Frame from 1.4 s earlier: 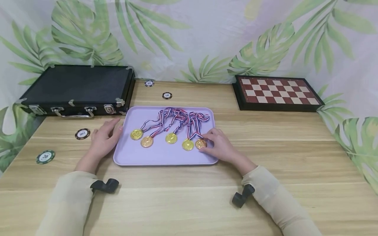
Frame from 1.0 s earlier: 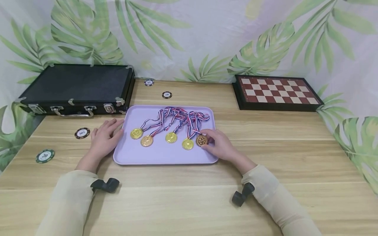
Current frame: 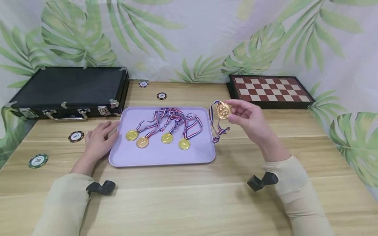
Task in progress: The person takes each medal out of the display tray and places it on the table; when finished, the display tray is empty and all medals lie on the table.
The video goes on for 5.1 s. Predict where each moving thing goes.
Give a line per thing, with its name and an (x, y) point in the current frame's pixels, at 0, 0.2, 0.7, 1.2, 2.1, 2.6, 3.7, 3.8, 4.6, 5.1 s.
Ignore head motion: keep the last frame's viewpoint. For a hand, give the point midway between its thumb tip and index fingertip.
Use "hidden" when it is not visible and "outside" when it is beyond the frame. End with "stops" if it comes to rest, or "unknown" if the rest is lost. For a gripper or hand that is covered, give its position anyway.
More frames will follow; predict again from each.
bronze medal with striped ribbon: (223, 110) (234, 105) (235, 90) (220, 131) (221, 141) stops
gold medal with striped ribbon: (184, 144) (184, 144) (184, 144) (184, 144) (184, 144) (184, 144) (185, 142) (188, 138) (241, 74) (232, 98)
right hand: (218, 110) (229, 105) (228, 93) (216, 131) (216, 135) (179, 139) (176, 140) (179, 136) (233, 74) (225, 97)

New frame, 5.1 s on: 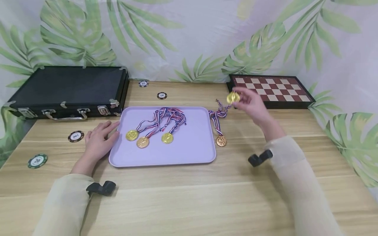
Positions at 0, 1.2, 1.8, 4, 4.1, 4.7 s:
gold medal with striped ribbon: (233, 98) (234, 141) stops
gold medal with striped ribbon: (168, 138) (168, 138) (168, 138) (257, 96) (260, 86) (242, 103)
right hand: (226, 97) (225, 138) (176, 126) (247, 93) (250, 84) (234, 101)

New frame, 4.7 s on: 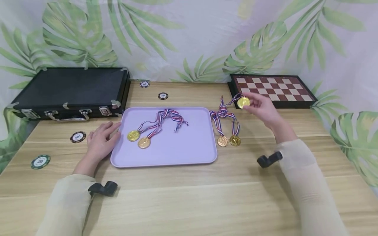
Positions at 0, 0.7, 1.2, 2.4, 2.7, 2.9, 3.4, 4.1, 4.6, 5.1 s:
gold medal with striped ribbon: (243, 103) (249, 137) (249, 141) stops
bronze medal with striped ribbon: (144, 142) (144, 142) (144, 142) (144, 143) (144, 143) (145, 144) (162, 147) (210, 86) (268, 49) (261, 87)
right hand: (236, 101) (239, 137) (240, 137) (137, 141) (136, 143) (136, 144) (152, 145) (202, 86) (258, 48) (252, 85)

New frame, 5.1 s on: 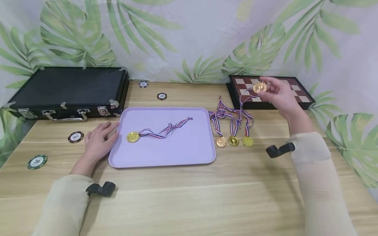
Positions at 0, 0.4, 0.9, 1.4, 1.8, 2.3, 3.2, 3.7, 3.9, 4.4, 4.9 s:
bronze medal with striped ribbon: (260, 88) (262, 123) (263, 138) (262, 140) stops
gold medal with striped ribbon: (133, 137) (133, 137) (133, 137) (133, 137) (133, 137) (133, 137) (131, 134) (132, 140) (134, 142) (146, 145) (181, 132)
right hand: (251, 86) (253, 121) (254, 135) (253, 138) (239, 119) (151, 131) (121, 134) (121, 139) (124, 142) (135, 145) (170, 132)

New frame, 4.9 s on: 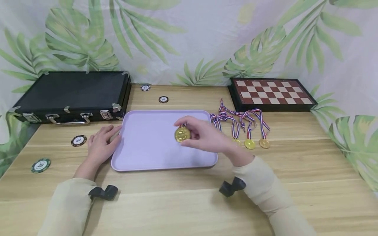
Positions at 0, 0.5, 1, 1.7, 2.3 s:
gold medal with striped ribbon: (182, 134) (249, 113) (276, 91) (279, 119) (280, 100)
right hand: (172, 135) (237, 112) (266, 90) (269, 117) (268, 99)

